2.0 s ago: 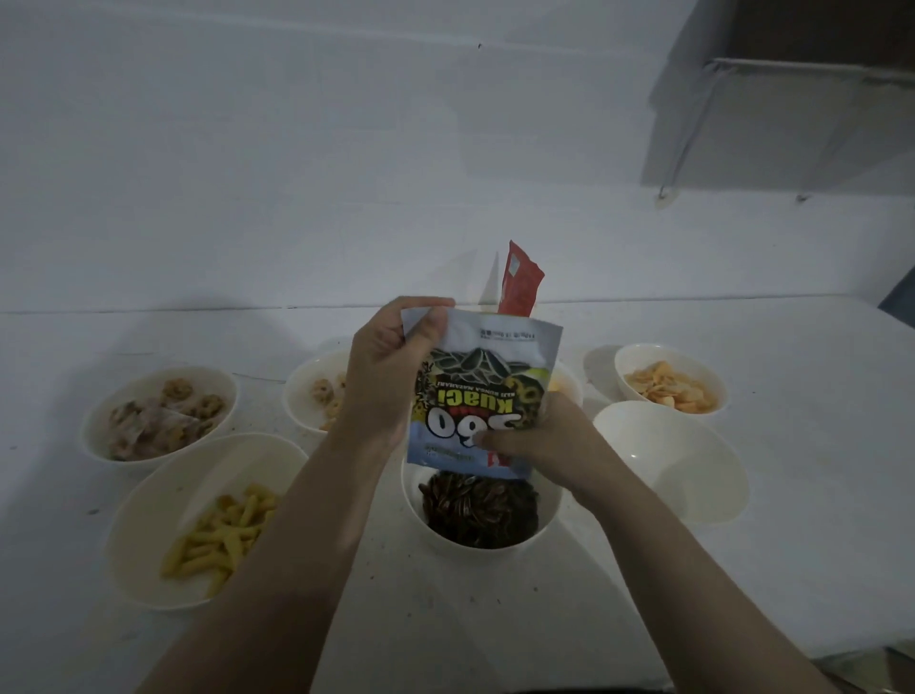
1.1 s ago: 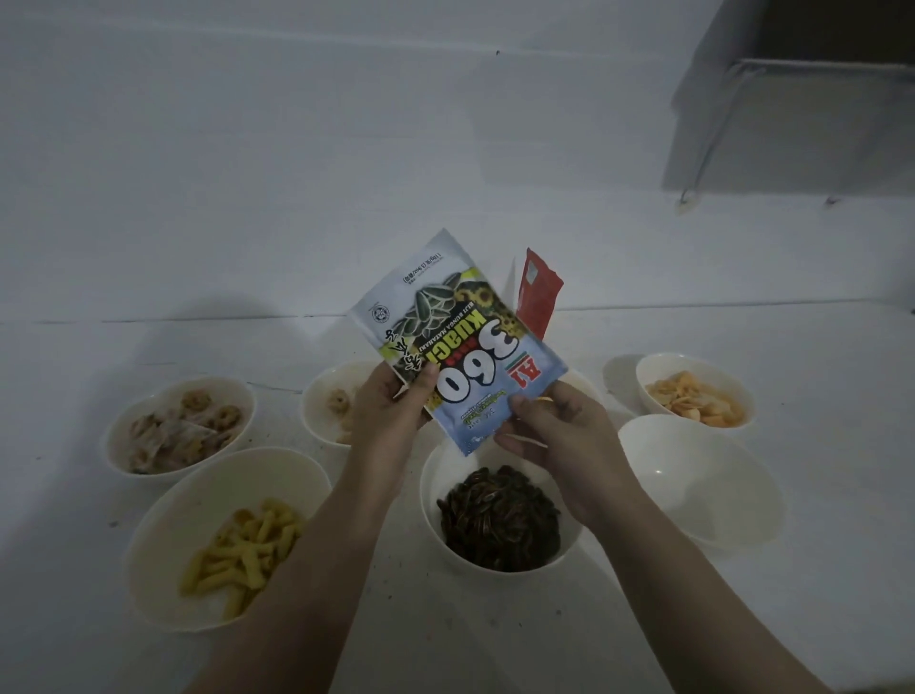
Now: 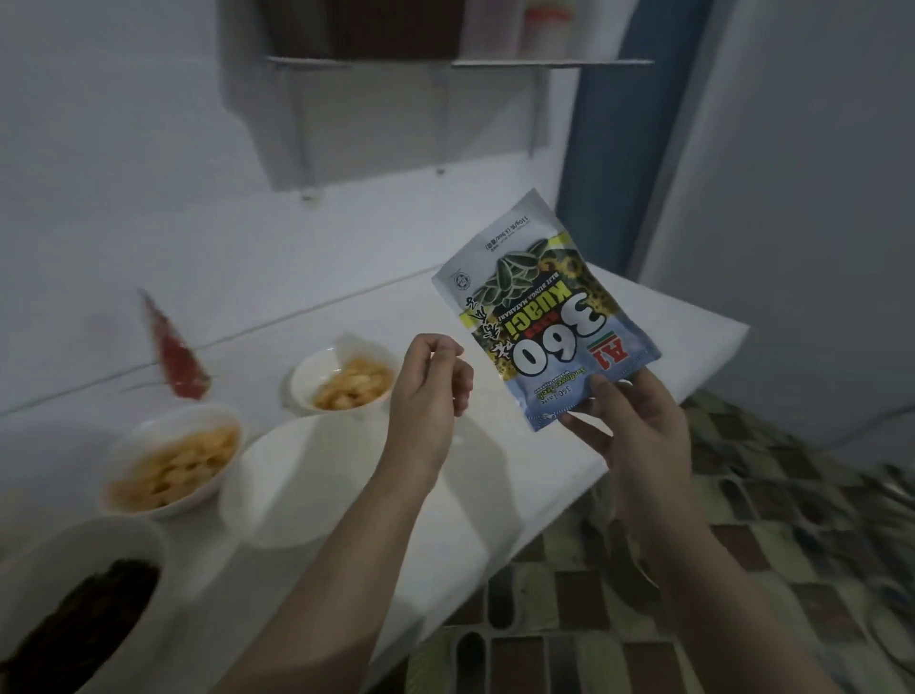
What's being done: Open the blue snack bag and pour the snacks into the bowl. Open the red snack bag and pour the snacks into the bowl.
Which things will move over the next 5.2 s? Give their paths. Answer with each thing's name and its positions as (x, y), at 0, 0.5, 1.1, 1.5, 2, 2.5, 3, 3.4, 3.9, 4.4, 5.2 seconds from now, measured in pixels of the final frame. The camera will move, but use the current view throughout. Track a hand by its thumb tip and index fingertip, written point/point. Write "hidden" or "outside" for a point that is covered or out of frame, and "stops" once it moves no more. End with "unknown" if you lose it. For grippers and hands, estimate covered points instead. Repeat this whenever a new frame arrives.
blue sunflower seed bag: (545, 309) (819, 388) (737, 524) (681, 562) (797, 471) hidden hidden hidden hidden hidden hidden
red foil snack bag: (176, 352) (176, 352) (176, 352) (176, 352) (176, 352) (176, 352) (176, 352) (180, 351) (201, 310) (414, 325) (521, 389)
left hand: (444, 343)/(461, 358) (711, 394)/(726, 409) (696, 478)/(702, 488) (663, 523)/(666, 528) (775, 399)/(785, 399) (471, 289)/(478, 280) (160, 328)/(166, 332) (175, 298)/(160, 325) (172, 285)/(183, 296) (399, 278)/(415, 293) (525, 325)/(538, 342)
right hand: (600, 380)/(590, 360) (865, 456)/(855, 443) (768, 540)/(763, 543) (704, 560)/(703, 564) (825, 411)/(809, 417) (546, 267)/(538, 279) (248, 276)/(246, 292) (228, 278)/(230, 294) (242, 268)/(238, 283) (416, 268)/(409, 285) (529, 335)/(528, 357)

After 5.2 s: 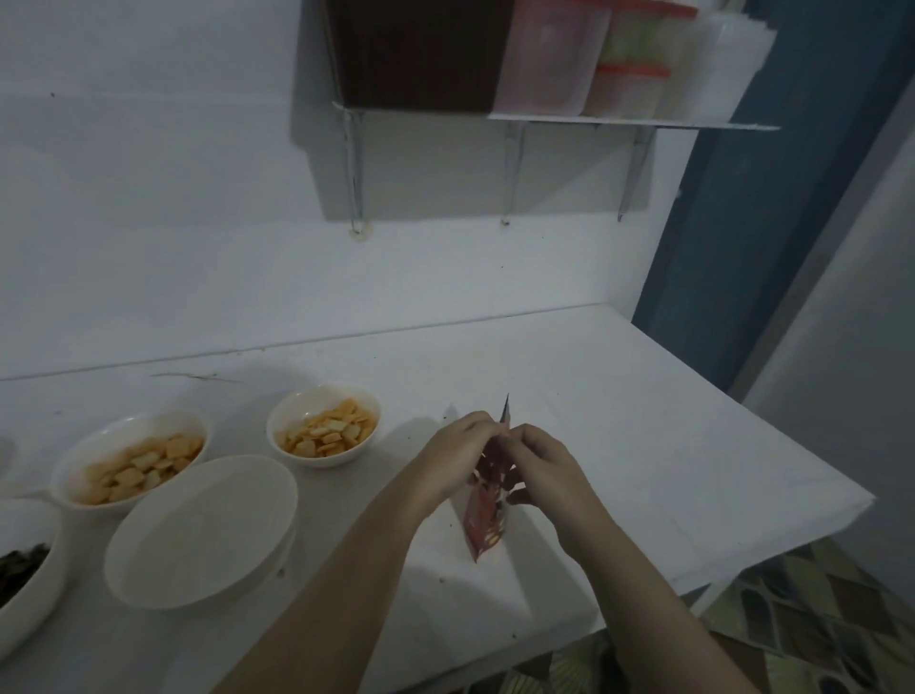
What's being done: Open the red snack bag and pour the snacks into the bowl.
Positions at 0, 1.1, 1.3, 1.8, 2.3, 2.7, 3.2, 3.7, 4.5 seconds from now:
red foil snack bag: (489, 494) (498, 471) (503, 471) (492, 468) (502, 453) (510, 421) (434, 389) (242, 394) (150, 413)
left hand: (497, 423)/(505, 448) (495, 430)/(483, 453) (503, 431)/(496, 455) (490, 434)/(478, 452) (502, 450)/(485, 439) (477, 379)/(496, 395) (416, 395)/(436, 393) (184, 368)/(219, 365) (23, 376)/(76, 392)
right hand: (501, 436)/(497, 460) (516, 444)/(520, 466) (516, 425)/(526, 454) (500, 461)/(513, 478) (536, 435)/(544, 462) (550, 409)/(542, 431) (477, 360)/(470, 391) (244, 380)/(271, 404) (85, 348)/(104, 356)

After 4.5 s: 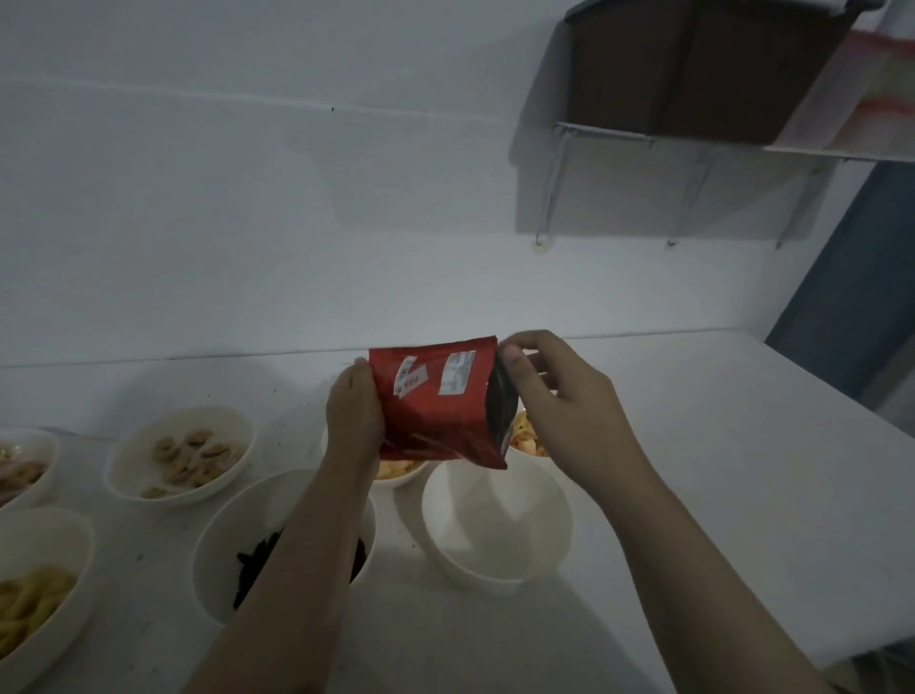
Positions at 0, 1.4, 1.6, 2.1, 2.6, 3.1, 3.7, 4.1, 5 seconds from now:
red foil snack bag: (440, 402) (436, 431) (439, 432) (452, 441) (466, 467) (486, 455) (509, 470) (511, 460) (511, 444)
left hand: (355, 359)/(386, 377) (361, 364)/(373, 390) (366, 362)/(378, 393) (389, 370)/(396, 395) (441, 386)/(436, 413) (452, 404)/(455, 391) (485, 397)/(489, 407) (506, 437)/(503, 423) (483, 386)/(490, 387)
right hand: (514, 343)/(501, 351) (511, 430)/(501, 437) (512, 435)/(503, 442) (522, 454)/(517, 458) (475, 444)/(458, 443) (534, 426)/(508, 417) (538, 430)/(533, 424) (549, 415)/(541, 411) (541, 411)/(536, 414)

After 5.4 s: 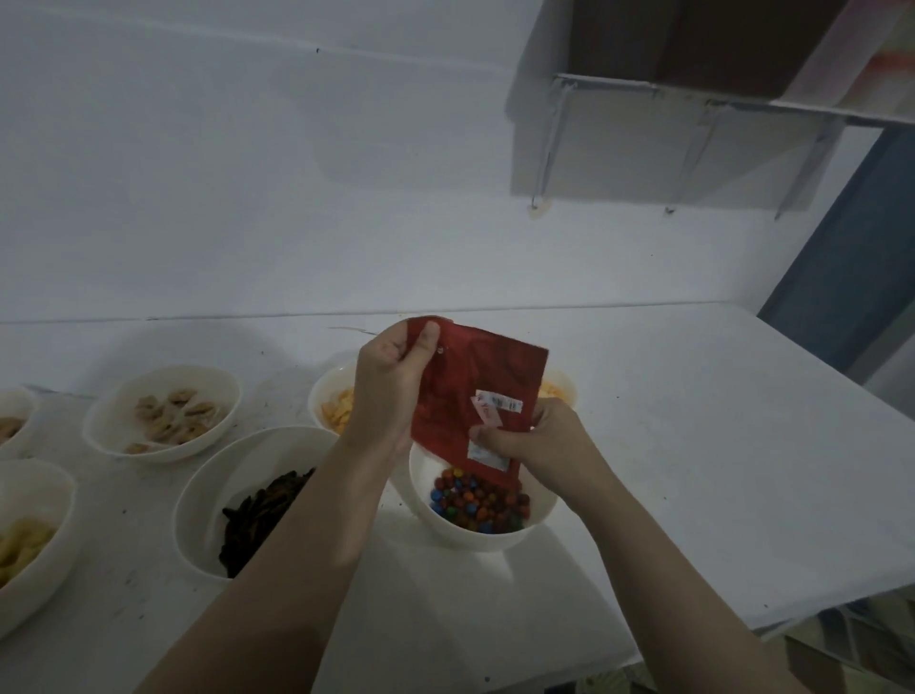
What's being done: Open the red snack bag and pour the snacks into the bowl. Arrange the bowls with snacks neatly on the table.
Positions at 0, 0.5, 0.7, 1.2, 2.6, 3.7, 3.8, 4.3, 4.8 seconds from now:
red foil snack bag: (475, 401) (536, 332) (672, 351) outside outside hidden hidden hidden hidden
small white bowl of round biscuits: (163, 414) (163, 414) (163, 414) (163, 414) (163, 414) (163, 414) (163, 414) (163, 414) (216, 386)
left hand: (432, 323)/(451, 333) (456, 303)/(476, 302) (585, 327)/(584, 327) outside outside (301, 452)/(323, 458) (135, 449)/(152, 444) outside (1, 424)/(24, 423)
right hand: (471, 428)/(475, 413) (600, 387)/(598, 368) (727, 415)/(732, 394) outside outside (453, 445)/(446, 461) (317, 434)/(311, 449) (89, 437)/(94, 433) (181, 415)/(175, 423)

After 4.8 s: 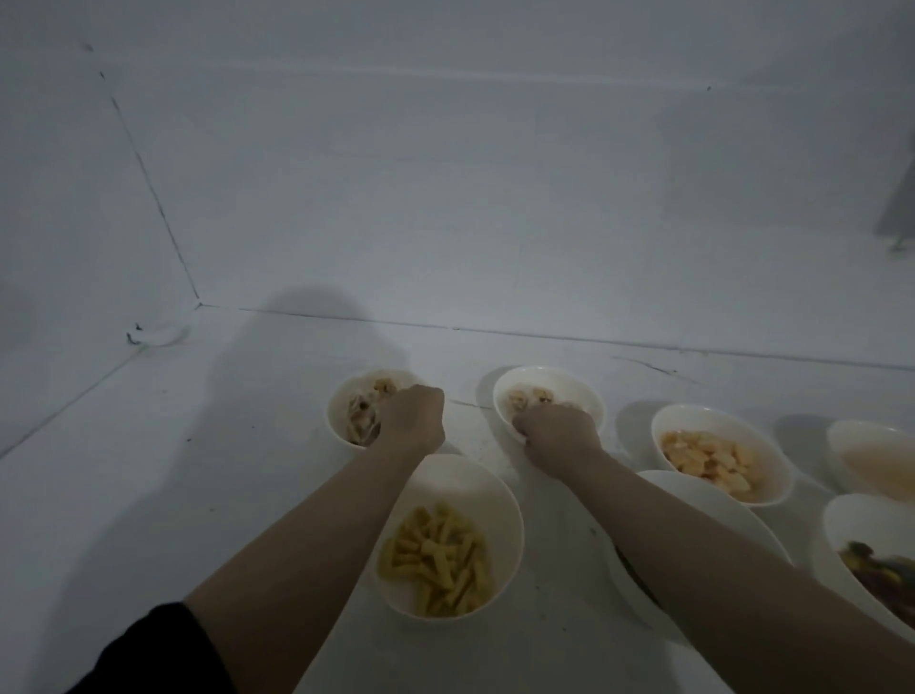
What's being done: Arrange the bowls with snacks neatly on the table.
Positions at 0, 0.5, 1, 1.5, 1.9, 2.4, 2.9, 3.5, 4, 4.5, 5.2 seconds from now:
small white bowl of wrapped snacks: (373, 409) (479, 356) (484, 352) stops
small white bowl of round biscuits: (546, 405) (585, 362) stops
small white bowl of square crackers: (721, 455) (721, 455) (721, 455) (721, 455) (687, 447) (695, 373) stops
small white bowl of orange chips: (876, 462) (876, 462) (876, 462) (876, 462) (911, 472) (814, 392) (806, 383) (807, 390) stops
large bowl of yellow stick snacks: (446, 541) (446, 541) (446, 541) (446, 541) (446, 541) (446, 541) (446, 541) (446, 541) (446, 541) (446, 541) (425, 515)
large white bowl of sunflower seeds: (686, 551) (686, 551) (686, 551) (686, 551) (686, 551) (686, 551) (686, 551) (685, 552) (695, 445) (708, 439) (729, 448)
large white candy bowl: (872, 569) (872, 569) (872, 569) (872, 569) (872, 569) (872, 569) (872, 569) (914, 587) (840, 469) (848, 456) (888, 478)
left hand: (417, 414)/(427, 415) (497, 375)/(512, 366) (532, 372)/(533, 360) (765, 422)/(769, 417) (773, 469)/(763, 469) (714, 401)/(722, 391) (711, 397)/(707, 387) (798, 538)/(749, 514) (720, 483)/(718, 479) (737, 478)/(726, 460) (498, 530)/(483, 520)
right hand: (541, 432)/(527, 436) (581, 383)/(570, 385) (575, 373)/(574, 363) (805, 432)/(798, 436) (855, 481)/(850, 475) (813, 419)/(786, 410) (793, 406)/(769, 389) (832, 522)/(855, 556) (832, 515)/(797, 493) (819, 491)/(795, 462) (637, 490)/(619, 469)

